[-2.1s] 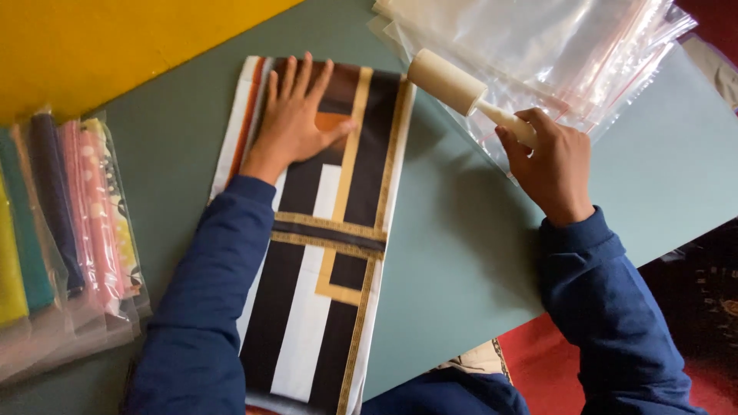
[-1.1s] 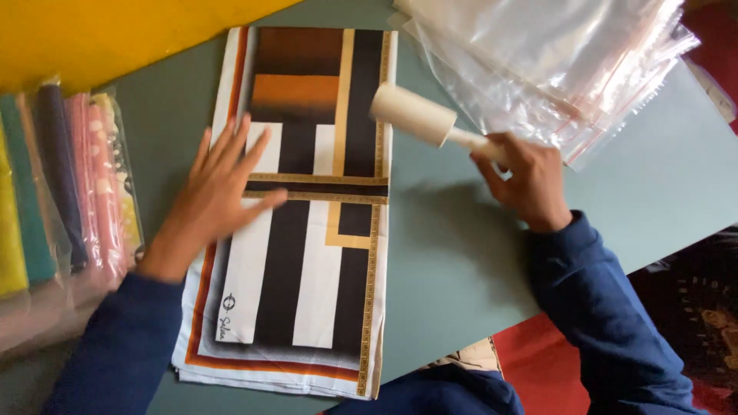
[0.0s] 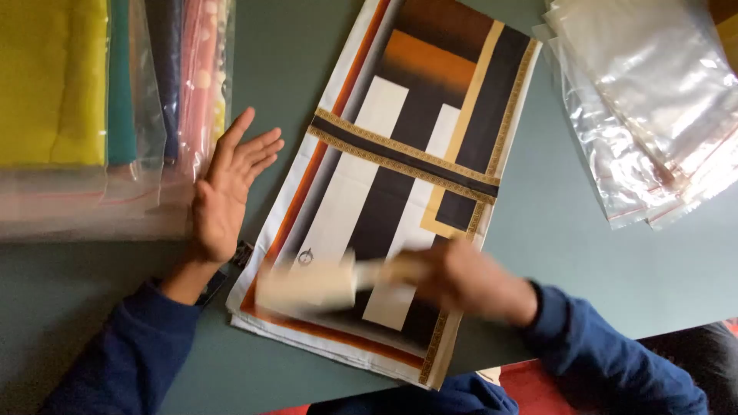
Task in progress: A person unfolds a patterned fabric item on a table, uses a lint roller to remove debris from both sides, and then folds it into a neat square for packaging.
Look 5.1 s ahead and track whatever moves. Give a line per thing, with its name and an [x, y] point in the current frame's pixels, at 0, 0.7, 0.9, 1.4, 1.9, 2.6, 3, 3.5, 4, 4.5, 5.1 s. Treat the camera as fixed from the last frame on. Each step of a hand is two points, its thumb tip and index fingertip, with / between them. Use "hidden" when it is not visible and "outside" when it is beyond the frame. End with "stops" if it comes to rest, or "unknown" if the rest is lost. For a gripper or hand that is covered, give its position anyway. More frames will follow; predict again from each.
cream lint roller: [340, 280] [374, 198] [331, 342] [324, 319] [391, 233] [410, 356] [442, 365] [483, 300] [511, 230] [503, 256] [448, 377]
left hand: [195, 194]/[248, 113] [200, 176]/[270, 125] [272, 175]/[295, 150] [289, 187]/[315, 178] [303, 194]/[314, 185] [308, 198]/[315, 185] [318, 221]/[322, 186] [314, 213]/[321, 186] [312, 209]/[320, 186] stops
right hand: [396, 284]/[396, 277] [415, 237]/[409, 222] [387, 322]/[379, 302] [380, 319]/[378, 299] [433, 274]/[433, 263] [449, 328]/[449, 310] [479, 339]/[475, 331] [520, 325]/[515, 319] [535, 276]/[545, 284] [532, 293]/[542, 299] [480, 351]/[470, 333]

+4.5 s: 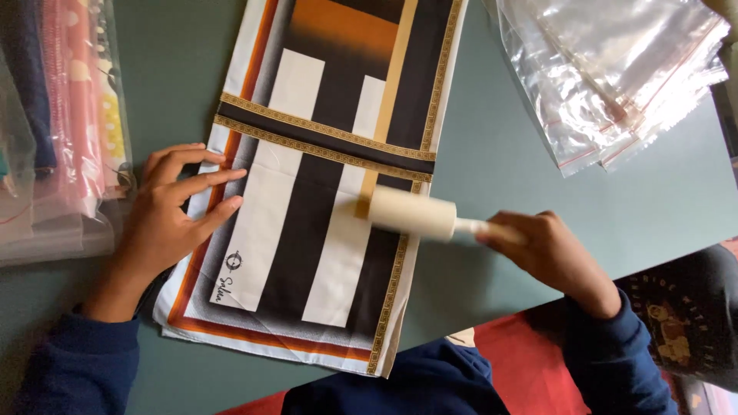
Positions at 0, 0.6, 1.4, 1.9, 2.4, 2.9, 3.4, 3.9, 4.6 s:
cream lint roller: [444, 221] [386, 355] [290, 289] [305, 378] [512, 84] [531, 95] [534, 102] stops
left hand: [237, 197]/[240, 172] [236, 196]/[240, 171] [217, 194]/[235, 178] [205, 196]/[233, 173] [230, 196]/[234, 169] [255, 117]/[219, 103] [245, 122]/[215, 89] [237, 121]/[227, 89] [248, 130]/[247, 95]
right hand: [481, 255]/[493, 259] [426, 322]/[417, 305] [343, 282]/[346, 275] [349, 331]/[353, 314] [533, 133]/[541, 138] [514, 141]/[544, 161] [419, 176]/[434, 175] [423, 180]/[449, 156] [414, 176]/[420, 151]

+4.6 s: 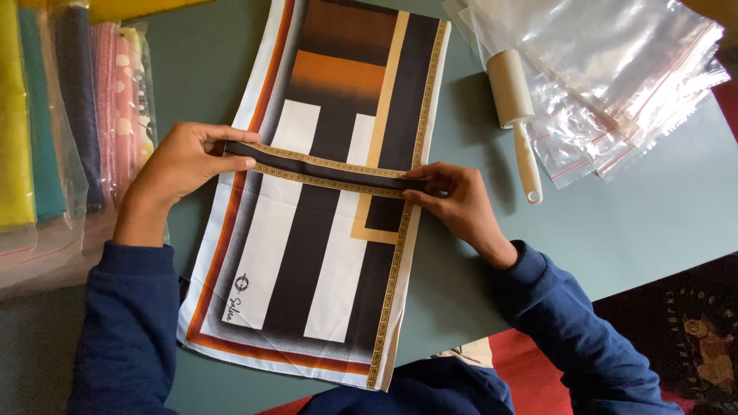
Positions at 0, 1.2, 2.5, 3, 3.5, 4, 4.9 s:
patterned scarf: [322, 188] [341, 201] [377, 181] [379, 207] [375, 221] stops
left hand: [255, 165]/[254, 135] [236, 172]/[235, 156] [285, 279]/[289, 270] [292, 296]/[303, 293] [315, 183]/[302, 145] [291, 140]/[291, 138] [276, 169]/[260, 153]
right hand: [404, 195]/[410, 172] [463, 195]/[469, 184] [514, 234]/[507, 239] [485, 304]/[476, 293] [428, 180]/[432, 143] [424, 132]/[422, 125] [420, 149]/[443, 129]

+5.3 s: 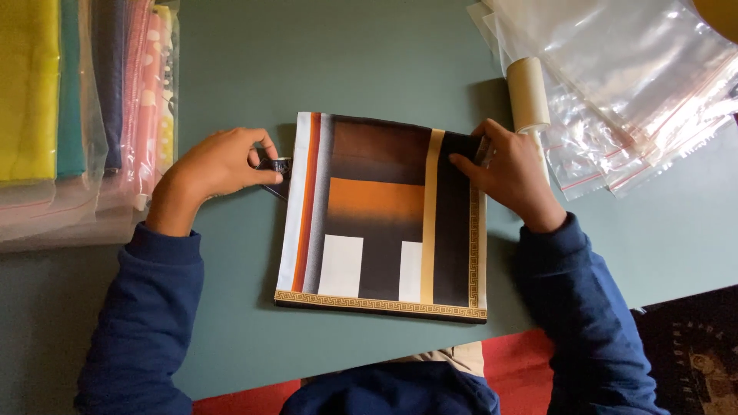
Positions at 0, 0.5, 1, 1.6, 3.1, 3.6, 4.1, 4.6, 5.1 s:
patterned scarf: [383, 214] [384, 213] [387, 199] [380, 175] [382, 170] [381, 169] [380, 167] [384, 177] [388, 163]
dark blue hang tag: [276, 184] [264, 190] [252, 191] stops
left hand: [279, 178]/[269, 160] [255, 198]/[254, 167] [350, 194]/[357, 134] [290, 129]/[277, 113] [285, 139]/[253, 103] [285, 131]/[287, 111] [294, 135]/[290, 114] [286, 127]/[285, 122] [289, 107]/[298, 99]
right hand: [454, 160]/[474, 143] [459, 156]/[476, 144] [442, 122]/[453, 89] [417, 87]/[431, 65] [438, 92]/[433, 80] [434, 93]/[431, 83] [438, 102]/[433, 81] [449, 93]/[445, 84] [456, 81]/[449, 74]

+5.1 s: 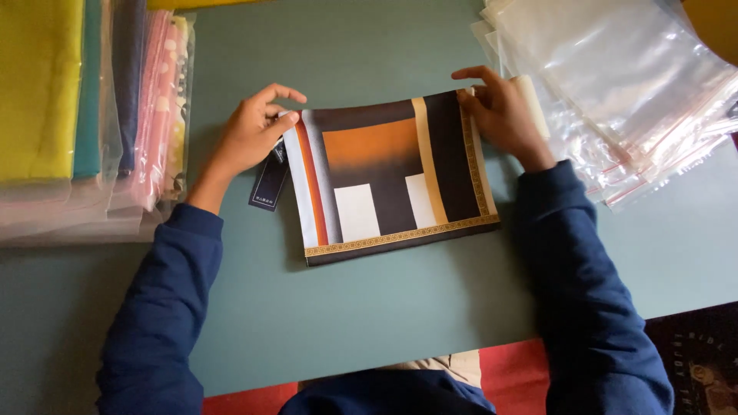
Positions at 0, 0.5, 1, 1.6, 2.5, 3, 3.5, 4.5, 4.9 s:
patterned scarf: [389, 173] [388, 176] [394, 181] [327, 213] [326, 224] stops
dark blue hang tag: [269, 184] [269, 184] [269, 184] [269, 184] [269, 184] [269, 184] [269, 184] [361, 99] [359, 104]
left hand: [295, 117]/[305, 109] [307, 130]/[304, 130] [323, 138]/[312, 103] [365, 148]/[365, 111] [403, 179]/[404, 125] [402, 208]/[398, 142] [393, 179]/[388, 119] [348, 104]/[341, 81] [347, 113]/[334, 96]
right hand: [457, 96]/[450, 89] [449, 86]/[445, 78] [428, 119]/[423, 85] [389, 239]/[389, 181] [378, 291]/[368, 230] [427, 281]/[426, 191] [587, 150]/[613, 124] [596, 150]/[596, 127] [593, 149]/[596, 128]

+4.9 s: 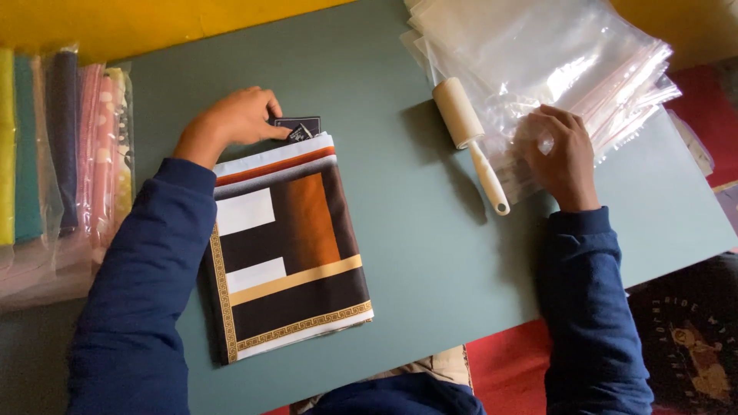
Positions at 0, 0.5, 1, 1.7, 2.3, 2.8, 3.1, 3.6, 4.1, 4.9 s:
dark blue hang tag: [296, 127] [273, 117] [313, 180] [315, 182] [319, 184] [319, 184] [319, 184] [319, 184] [311, 183] [294, 187]
left hand: [290, 136]/[276, 121] [279, 128]/[285, 107] [326, 208]/[321, 189] [315, 237]/[313, 210] [316, 257]/[332, 184] [315, 256]/[333, 183] [315, 256]/[333, 182] [315, 257]/[332, 181] [317, 255]/[327, 180] [324, 247]/[302, 175]
right hand: [530, 136]/[529, 116] [526, 139]/[526, 117] [528, 140]/[525, 120] [538, 141]/[528, 119] [531, 143]/[519, 125] [526, 136]/[513, 126] stops

